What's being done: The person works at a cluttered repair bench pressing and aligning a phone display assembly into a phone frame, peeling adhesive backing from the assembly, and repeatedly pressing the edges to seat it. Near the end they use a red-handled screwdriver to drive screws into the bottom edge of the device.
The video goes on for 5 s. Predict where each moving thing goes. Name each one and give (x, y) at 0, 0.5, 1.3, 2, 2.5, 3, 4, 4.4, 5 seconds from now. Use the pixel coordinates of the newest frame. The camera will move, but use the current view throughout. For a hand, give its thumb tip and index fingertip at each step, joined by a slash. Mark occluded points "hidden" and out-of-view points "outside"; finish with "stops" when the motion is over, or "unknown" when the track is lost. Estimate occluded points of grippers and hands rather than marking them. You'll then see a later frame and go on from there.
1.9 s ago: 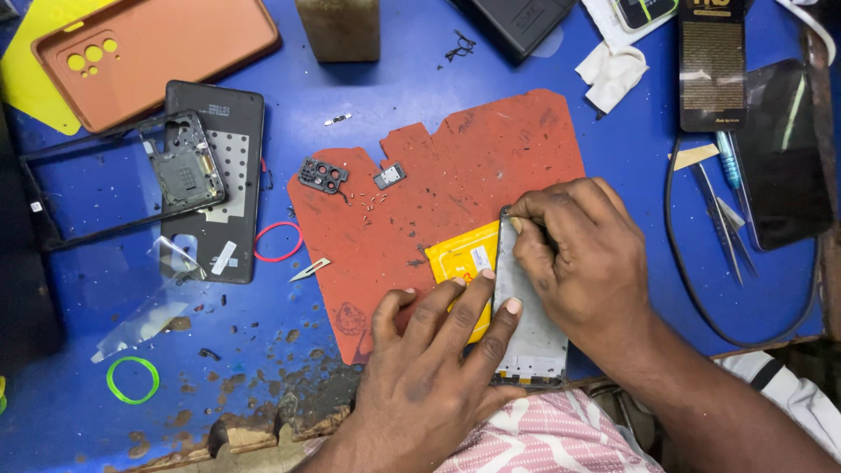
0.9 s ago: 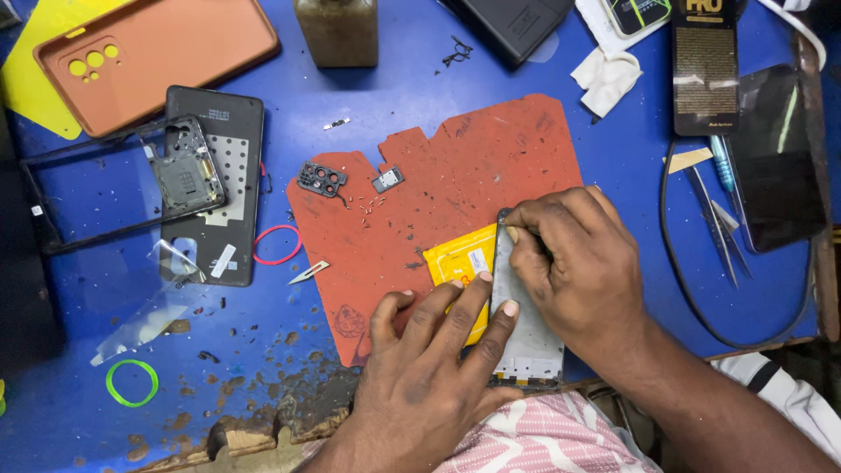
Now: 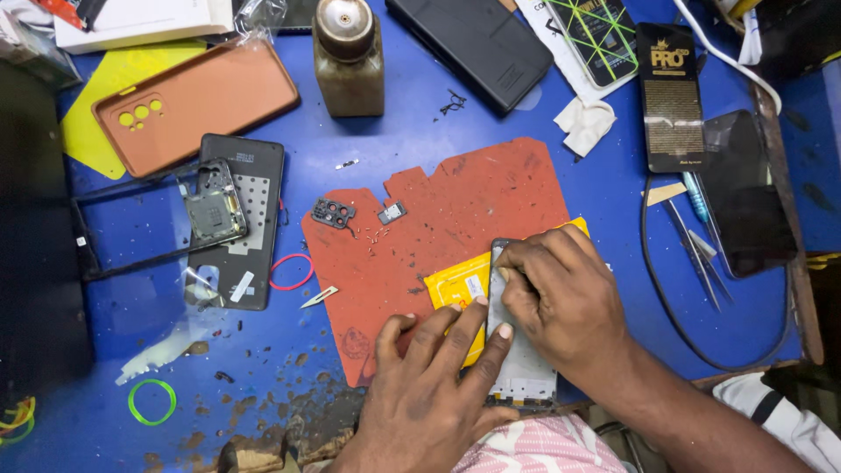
grey phone display assembly: (522, 326) (520, 335) (535, 344) (579, 371) (562, 381) (407, 331) (463, 240) (441, 224) (442, 207)
yellow Meetoo packet: (497, 285) (497, 285) (497, 285) (497, 285) (497, 285) (558, 264) (538, 259) stops
small razor blade piece: (497, 267) (495, 274) (659, 258) (680, 336) (648, 315) (618, 295) (590, 202) (473, 199) (461, 197)
left hand: (514, 417)/(499, 332) (511, 431)/(498, 341) (548, 456)/(513, 355) (547, 390)/(612, 357) (529, 387)/(538, 359) (397, 340)/(366, 230) (453, 272)/(448, 166) (427, 247)/(426, 157) (429, 237)/(431, 148)
right hand: (512, 277)/(509, 261) (508, 283)/(509, 269) (658, 272)/(665, 252) (694, 340)/(689, 323) (671, 301)/(666, 288) (616, 308)/(617, 292) (608, 219)/(600, 204) (488, 204)/(488, 185) (475, 206)/(474, 188)

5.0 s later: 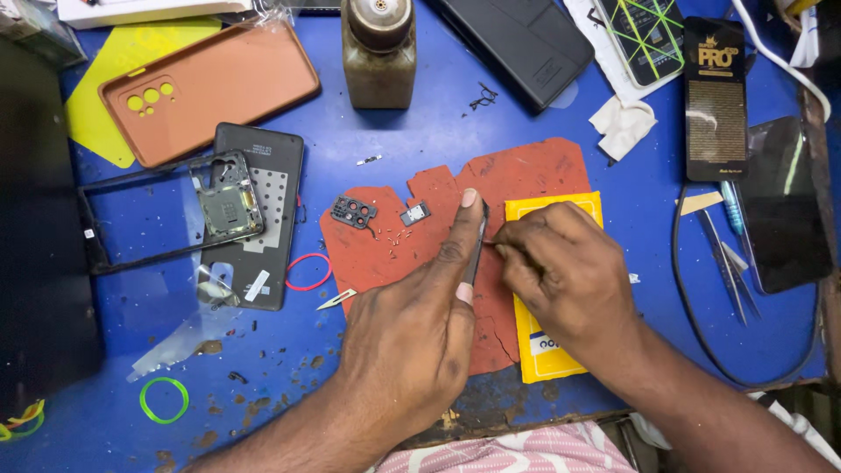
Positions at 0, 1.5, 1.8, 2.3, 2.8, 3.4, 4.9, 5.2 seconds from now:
grey phone display assembly: (473, 263) (475, 283) (477, 287) (474, 292) stops
yellow Meetoo packet: (559, 286) (559, 286) (559, 286) (564, 293) (565, 301) (560, 313) (573, 294) (578, 304)
small razor blade piece: (490, 243) (484, 292) (485, 288) hidden hidden hidden hidden hidden
left hand: (458, 294)/(463, 198) (461, 311)/(466, 211) (461, 313)/(467, 212) (459, 319)/(464, 219) (459, 315)/(465, 215) (458, 318)/(462, 222) (461, 309)/(465, 217) (462, 310)/(466, 215)
right hand: (504, 253)/(505, 235) (499, 305)/(498, 292) (501, 300)/(502, 285) (492, 347)/(491, 329) (486, 363)/(487, 346) (488, 364)/(487, 348) (484, 381)/(482, 368) (480, 404)/(474, 383)

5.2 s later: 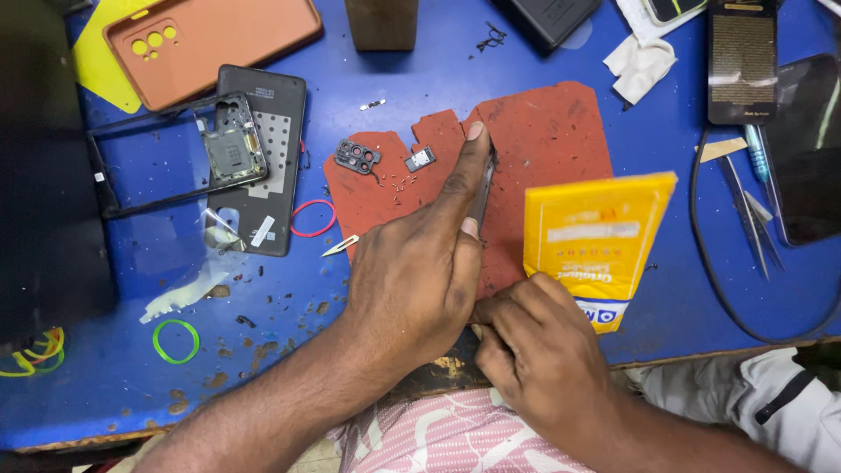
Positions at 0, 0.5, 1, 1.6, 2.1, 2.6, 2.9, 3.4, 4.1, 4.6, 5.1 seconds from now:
grey phone display assembly: (480, 213) (477, 216) (458, 222) (464, 267) (464, 326) (537, 294) (520, 317) (434, 331) (484, 321) (535, 307) (428, 285)
yellow Meetoo packet: (591, 254) (587, 246) (550, 248) (550, 248) (550, 248) (550, 248) (541, 257) (535, 272) (603, 273) (590, 278) (574, 266)
small razor blade piece: hidden hidden (554, 261) (604, 275) (624, 268) (665, 256) (638, 259) (561, 309) (619, 261) (630, 230) hidden
left hand: (465, 231)/(468, 125) (461, 234)/(464, 127) (452, 223)/(434, 120) (465, 290)/(471, 278) (475, 311)/(466, 268) (532, 293)/(504, 246) (500, 311)/(484, 263) (409, 313)/(403, 264) (461, 303)/(447, 250) (507, 320)/(472, 219) (420, 251)/(346, 167)
right hand: (485, 338)/(479, 315) (484, 332)/(486, 311) (573, 277)/(577, 261) (623, 293)/(629, 270) (641, 291)/(635, 259) (682, 270)/(670, 269) (661, 269)/(654, 260) (605, 301)/(591, 291) (641, 271)/(645, 257) (663, 230)/(657, 212) (632, 276)/(646, 264)

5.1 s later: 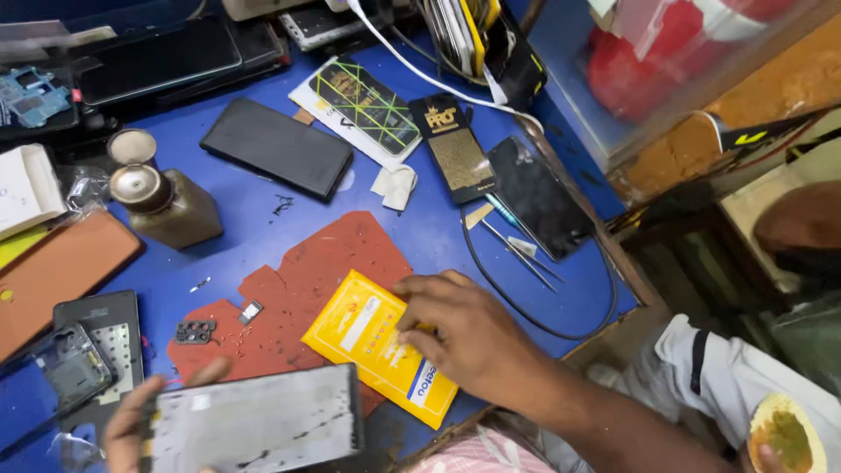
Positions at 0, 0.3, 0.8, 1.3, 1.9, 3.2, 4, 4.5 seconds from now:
grey phone display assembly: (252, 423) (285, 427) (372, 398) (351, 414) (425, 346) (372, 322) (360, 305) (359, 308)
yellow Meetoo packet: (386, 347) (420, 349) (461, 308) (441, 304) stops
left hand: (226, 397)/(141, 350) outside/(186, 396) (378, 457)/(319, 363) outside/(291, 387) (427, 400)/(394, 333) (351, 385)/(275, 297) (339, 369)/(268, 294) (337, 369)/(270, 296)
right hand: (411, 341)/(415, 328) (426, 340)/(422, 326) (439, 292)/(435, 278) (403, 273)/(401, 263) (492, 237)/(488, 228) (350, 321)/(340, 307) (334, 313)/(326, 299) (335, 318)/(325, 304)

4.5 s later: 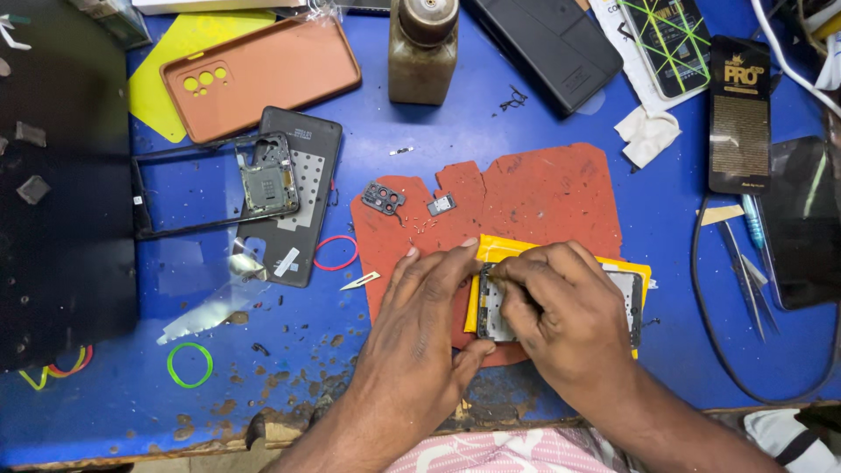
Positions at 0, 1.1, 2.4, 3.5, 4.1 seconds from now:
left hand: (487, 350)/(465, 242) (487, 352)/(468, 239) (486, 356)/(470, 246) (487, 359)/(474, 254) (491, 363)/(481, 257)
right hand: (506, 292)/(505, 273) (511, 294)/(513, 277) (506, 319)/(503, 298) (507, 333)/(505, 310) (506, 342)/(504, 325)

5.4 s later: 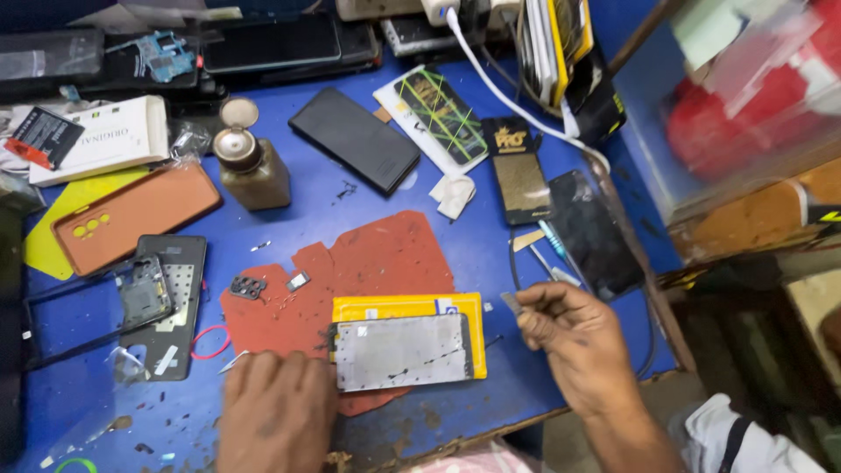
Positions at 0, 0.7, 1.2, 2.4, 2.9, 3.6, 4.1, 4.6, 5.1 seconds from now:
grey phone display assembly: (401, 351) (401, 351) (401, 351) (401, 351) (401, 351) (401, 351) (401, 351) (425, 353) (419, 347)
small razor blade piece: (511, 304) (402, 419) hidden (373, 422) hidden hidden (437, 372) (456, 341) (473, 313)
metal tweezers: (543, 264) (543, 264) (569, 258) (411, 357) (467, 323) (545, 276) (565, 290) stops
left hand: (328, 379)/(318, 374) (386, 401)/(404, 392) (370, 400)/(374, 388) (375, 436)/(372, 428) (428, 422)/(422, 415) (402, 377)/(405, 369) (432, 385)/(403, 329) (395, 397)/(383, 324) (449, 440)/(406, 369)
right hand: (527, 319)/(524, 299) (507, 365)/(503, 348) (561, 296)/(553, 289) (405, 400)/(392, 352) (428, 385)/(424, 353) (549, 301)/(547, 287) (457, 374)/(445, 357) (541, 314)/(534, 309) (477, 330)/(476, 305)

